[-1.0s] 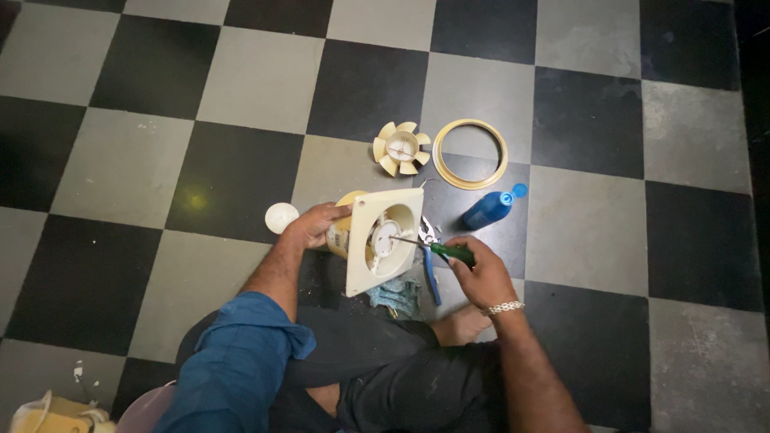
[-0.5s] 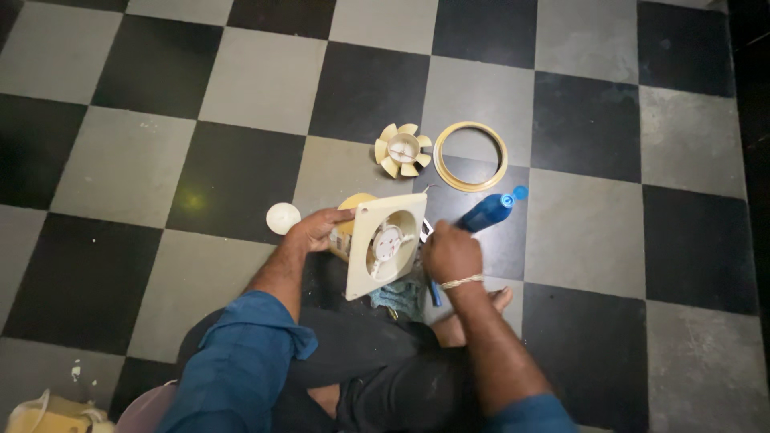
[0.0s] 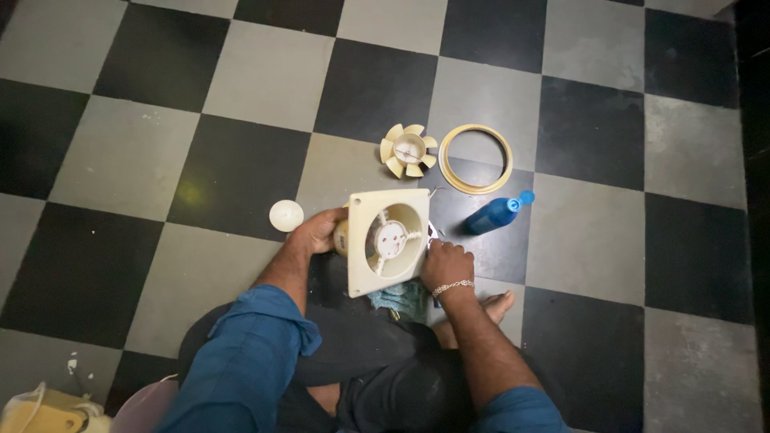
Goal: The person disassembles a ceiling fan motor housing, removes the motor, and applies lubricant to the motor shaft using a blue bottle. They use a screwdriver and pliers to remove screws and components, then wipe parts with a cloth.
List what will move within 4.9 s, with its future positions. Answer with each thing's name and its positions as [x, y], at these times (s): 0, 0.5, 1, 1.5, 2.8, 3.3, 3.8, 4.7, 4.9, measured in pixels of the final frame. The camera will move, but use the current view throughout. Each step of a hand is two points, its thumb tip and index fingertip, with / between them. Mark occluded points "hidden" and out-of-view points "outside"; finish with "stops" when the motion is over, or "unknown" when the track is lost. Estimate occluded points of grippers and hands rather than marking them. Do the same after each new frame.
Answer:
cream square fan housing: [385, 239] [388, 240] [395, 229] [379, 212] [366, 198] stops
small round motor with copper coils: hidden hidden [313, 185] [314, 191] [373, 226] [379, 226] [379, 230] stops
left hand: [357, 209]/[371, 216] [358, 208]/[371, 216] [288, 160]/[313, 165] [294, 180]/[309, 157] [365, 237]/[368, 191] [376, 249]/[372, 200] stops
right hand: [432, 256]/[437, 252] [385, 311]/[390, 274] [404, 271]/[399, 261] [388, 249]/[387, 246] [394, 239]/[401, 224] [394, 246]/[386, 226] [395, 253]/[384, 226] [429, 237]/[428, 234] [436, 248]/[432, 232]

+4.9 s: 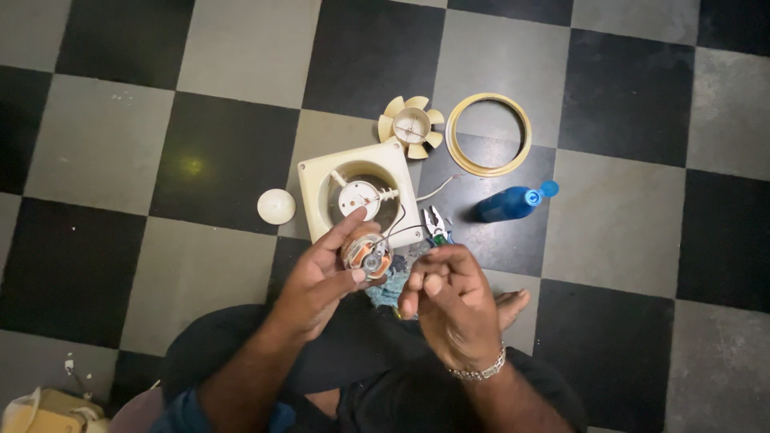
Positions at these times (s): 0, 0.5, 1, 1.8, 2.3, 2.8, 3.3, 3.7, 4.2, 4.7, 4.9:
small round motor with copper coils: [368, 256] [366, 258] [364, 258] [360, 257] [360, 258] [362, 255] [355, 250] [353, 243] [358, 238] [366, 240] [366, 240]
blue oil bottle: [507, 204] [507, 204] [507, 204] [507, 204] [507, 204] [507, 204] [507, 204] [511, 209] [467, 198] [445, 219] [442, 220]
left hand: [363, 276]/[365, 214] [359, 274]/[362, 213] [352, 271]/[361, 212] [349, 269]/[357, 212] [349, 269]/[357, 212] [347, 272]/[357, 211] [351, 272]/[355, 218] [354, 264]/[353, 216] [340, 232]/[361, 214] [346, 235]/[369, 216] [346, 234]/[369, 214]
right hand: [437, 285]/[433, 262] [436, 295]/[423, 280] [438, 286]/[438, 279] [442, 268]/[436, 247] [441, 272]/[431, 262] [411, 272]/[413, 260] [493, 247]/[550, 219] [484, 217]/[539, 198] [461, 217]/[482, 172] [440, 228]/[441, 189] [442, 227]/[435, 192]

